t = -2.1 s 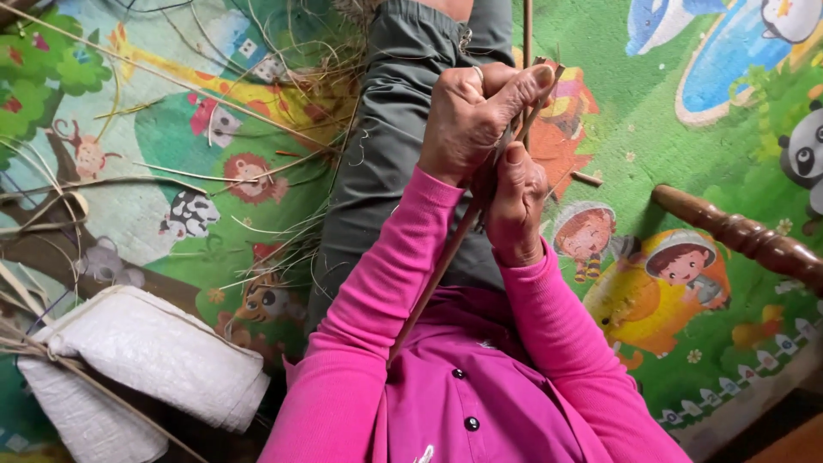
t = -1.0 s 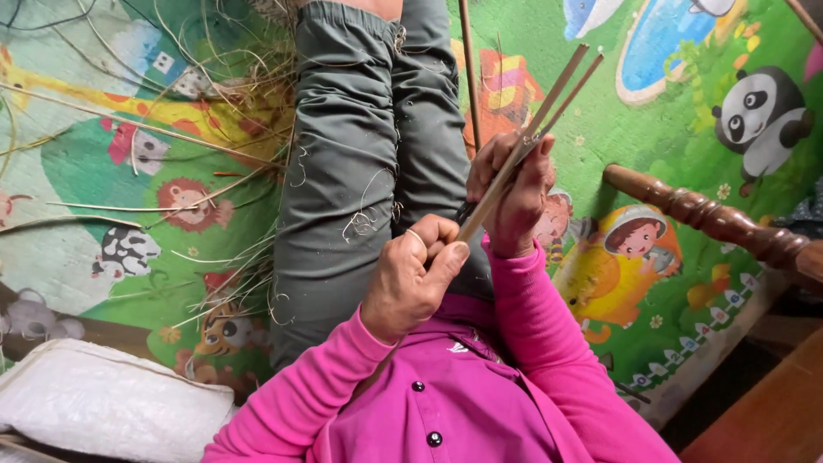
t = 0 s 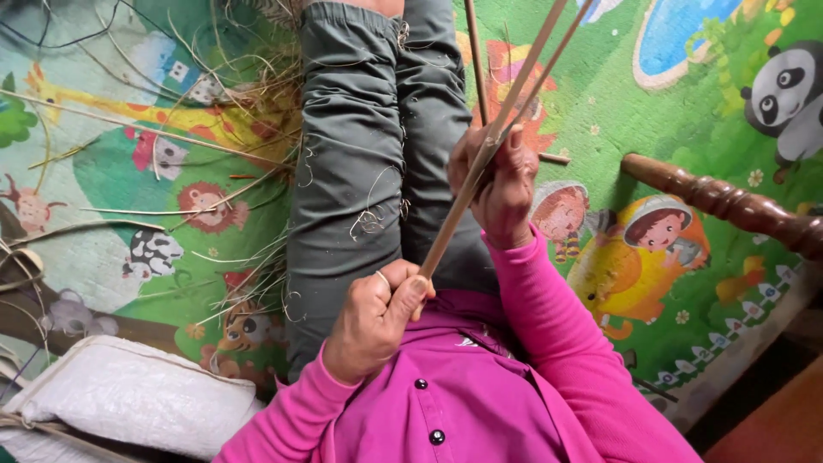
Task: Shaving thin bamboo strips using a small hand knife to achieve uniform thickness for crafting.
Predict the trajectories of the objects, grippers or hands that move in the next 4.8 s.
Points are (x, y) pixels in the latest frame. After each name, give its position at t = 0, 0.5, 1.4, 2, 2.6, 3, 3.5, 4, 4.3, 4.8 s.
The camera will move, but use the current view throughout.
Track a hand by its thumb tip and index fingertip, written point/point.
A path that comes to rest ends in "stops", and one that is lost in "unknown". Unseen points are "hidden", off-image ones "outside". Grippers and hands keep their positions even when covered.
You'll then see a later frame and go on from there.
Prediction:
small black-handled knife: (489, 167) (467, 167) (483, 162) (444, 190) (498, 137) (475, 153) (450, 152) (482, 134) (549, 70) (522, 109)
long thin bamboo strip: (471, 186) (457, 183) (463, 189) (443, 175) (468, 179) (454, 187) (434, 193) (462, 185) (501, 176) (492, 178)
left hand: (426, 279)/(432, 298) (433, 249)/(436, 267) (423, 273)/(438, 289) (421, 244)/(432, 265) (439, 233)/(456, 248) (496, 76)/(509, 81) (465, 59)/(473, 84) (442, 119)/(465, 105) (475, 236)/(484, 243) (471, 229)/(476, 244)
right hand: (529, 127)/(482, 168) (501, 138)/(459, 177) (518, 118)/(482, 155) (474, 151)/(435, 195) (527, 95)/(483, 139) (493, 107)/(475, 134) (465, 117)/(442, 138) (508, 96)/(477, 126) (610, 24)/(561, 63) (571, 45)/(527, 82)

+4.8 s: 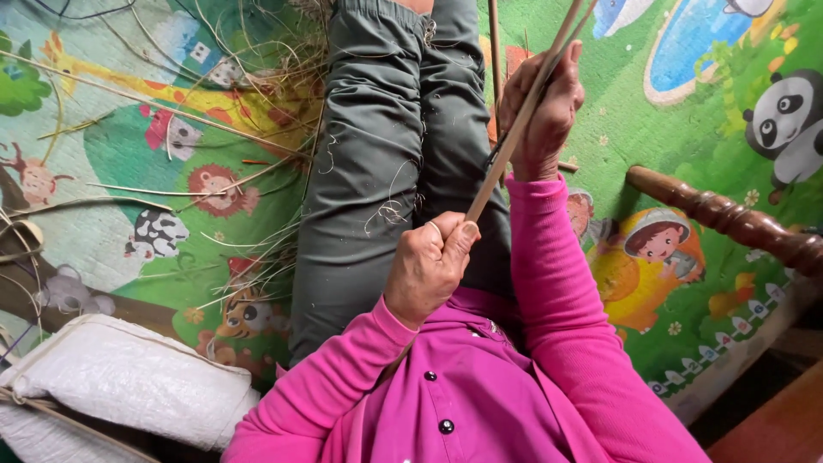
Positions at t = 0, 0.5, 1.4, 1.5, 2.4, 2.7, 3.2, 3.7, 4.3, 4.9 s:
small black-handled knife: (525, 113) (482, 112) (492, 100) (487, 103) (612, 46) (604, 52) (544, 70) (526, 39) outside outside
long thin bamboo strip: (494, 177) (460, 170) (463, 163) (461, 165) (528, 170) (521, 173) (498, 147) (495, 94) (542, 79) (600, 54)
left hand: (472, 227)/(475, 242) (458, 192)/(458, 209) outside/(532, 2) outside (516, 196)/(524, 212) (512, 193)/(508, 206) (506, 151)/(501, 166) (513, 80)/(503, 106) (500, 179)/(499, 199) (525, 159)/(510, 165)
right hand: (574, 55)/(531, 88) (512, 63)/(484, 88) (515, 49)/(491, 92) (508, 55)/(481, 95) outside/(636, 17) outside/(610, 31) (588, 6)/(546, 32) outside/(518, 21) outside outside

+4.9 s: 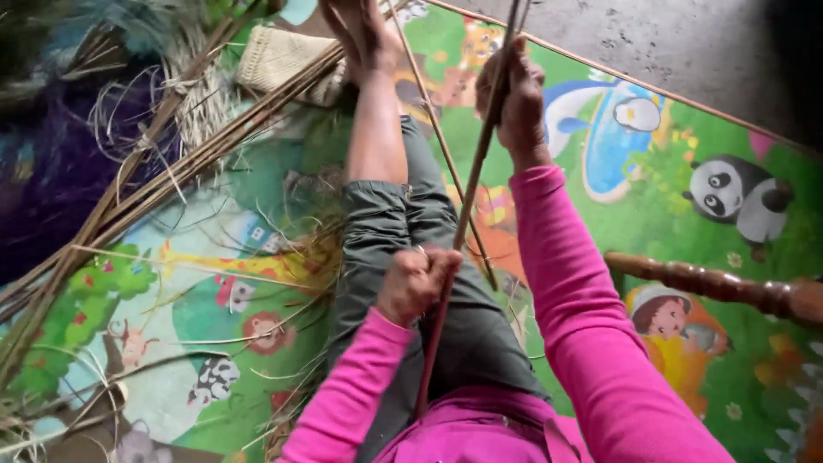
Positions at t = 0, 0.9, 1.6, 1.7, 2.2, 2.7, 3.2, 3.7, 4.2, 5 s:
small black-handled knife: (503, 80) (470, 124) (438, 150) (433, 153) (466, 138) (486, 129) (480, 162) (455, 201) (447, 223) (479, 225)
long thin bamboo strip: (472, 186) (460, 180) (433, 202) (428, 204) (454, 197) (466, 200) (471, 225) (455, 237) (451, 247) (494, 252)
left hand: (455, 249)/(453, 258) (475, 71)/(481, 70) (438, 104)/(443, 105) (433, 105)/(435, 115) (426, 191)/(434, 183) (444, 305)/(452, 319) (458, 318)/(464, 337) (456, 305)/(465, 323) (460, 295)/(474, 314) (468, 128)/(483, 131)
right hand: (525, 46)/(500, 84) (480, 108)/(461, 96) (447, 131)/(430, 150) (445, 132)/(429, 151) (477, 114)/(464, 139) (496, 101)/(484, 114) (487, 135)/(473, 157) (460, 172)/(449, 193) (452, 198)/(444, 231) (483, 197)/(475, 202)

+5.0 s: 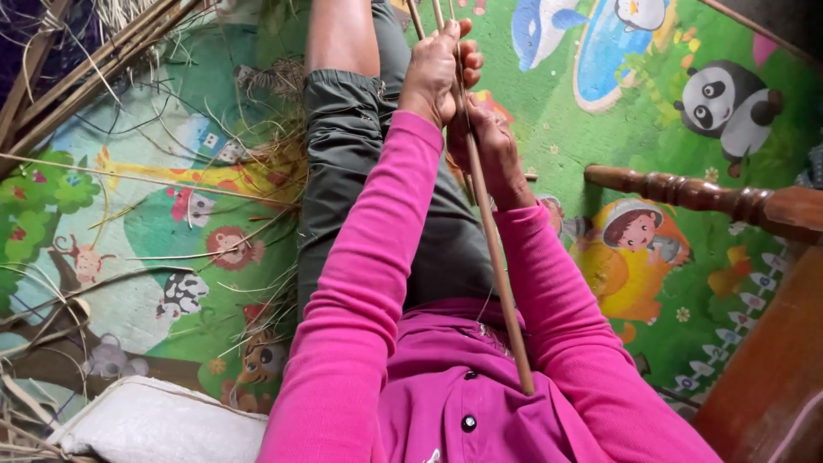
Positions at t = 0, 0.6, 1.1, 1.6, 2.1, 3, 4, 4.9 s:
small black-handled knife: (463, 148) (476, 156) (486, 220) (570, 217) (496, 228) (471, 232) (389, 252) (370, 288)
long thin bamboo strip: (478, 180) (484, 171) (442, 97) (326, 34) (185, 250) (298, 223) (346, 255) (357, 241)
long thin bamboo strip: hidden hidden (440, 106) (328, 33) (239, 194) (271, 235) stops
left hand: (451, 19)/(469, 24) (464, 4)/(476, 9) outside outside (201, 255)/(206, 253) (277, 287)/(293, 280) (277, 396)/(286, 381) (335, 302)/(334, 301)
right hand: (468, 112)/(459, 119) (494, 125)/(478, 150) (489, 228)/(480, 245) (610, 184)/(567, 207) (509, 181)/(491, 215) (480, 175)/(464, 199) (370, 226)/(353, 216) (356, 276)/(339, 274)

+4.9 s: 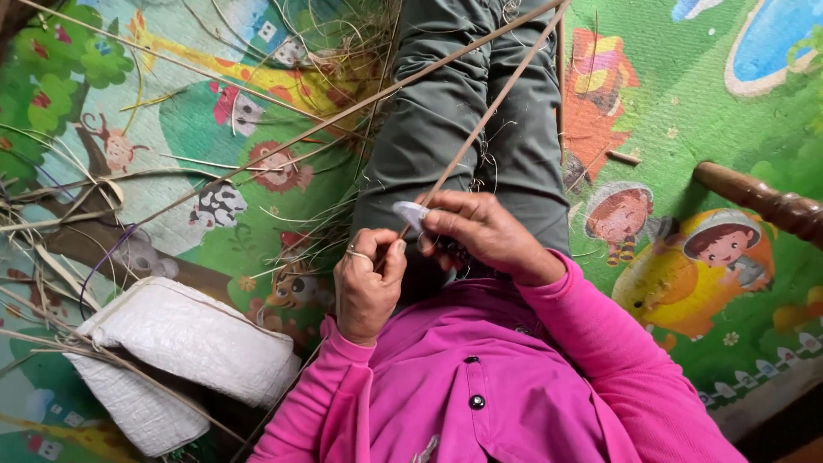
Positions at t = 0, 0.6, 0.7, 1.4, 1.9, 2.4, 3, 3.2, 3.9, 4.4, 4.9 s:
small black-handled knife: (444, 238) (522, 163) (541, 141) (423, 255) (437, 239) (441, 249) (513, 204) (548, 169) (446, 266) (506, 207) hidden
long thin bamboo strip: (444, 177) (444, 193) (442, 196) (428, 183) (460, 180) (470, 176) (466, 206) (470, 201) (460, 178) (461, 196) (442, 169)
left hand: (400, 244)/(399, 242) (371, 292)/(370, 288) (364, 298)/(363, 295) (393, 241)/(398, 232) (417, 236)/(414, 236) (422, 242)/(419, 242) (415, 273)/(413, 270) (401, 289)/(399, 284) (411, 260)/(413, 254) (402, 287)/(403, 282) (374, 297)/(379, 284)
right hand: (432, 220)/(410, 210) (510, 126)/(495, 121) (530, 103)/(513, 96) (426, 235)/(401, 210) (438, 222)/(424, 218) (440, 232)/(426, 227) (500, 176)/(488, 177) (534, 140)/(519, 138) (445, 250)/(418, 230) (492, 173)/(481, 183) unknown

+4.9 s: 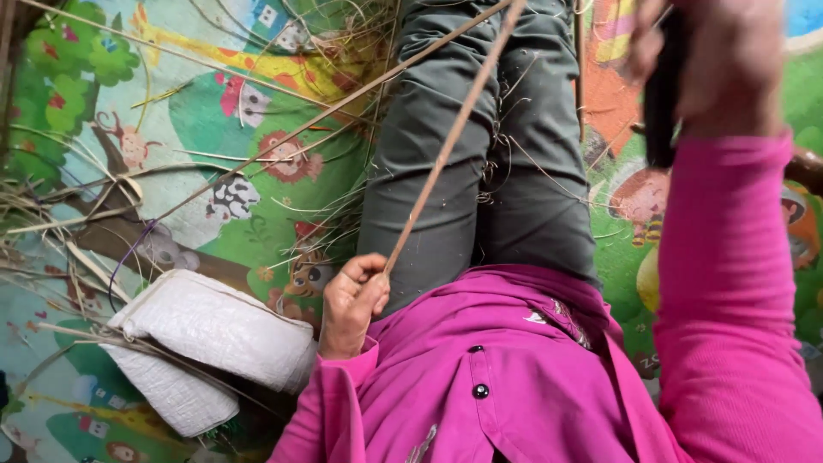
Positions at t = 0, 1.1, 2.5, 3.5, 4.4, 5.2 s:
small black-handled knife: hidden (681, 90) (496, 222) (616, 134) (467, 237) (466, 237)
long thin bamboo strip: (447, 148) (496, 161) (513, 145) (467, 137) (496, 132) (501, 133)
left hand: (383, 282)/(388, 268) (389, 284)/(400, 266) (428, 253)/(435, 243) (401, 262)/(409, 257) (430, 237)/(434, 238) (435, 239)/(438, 242)

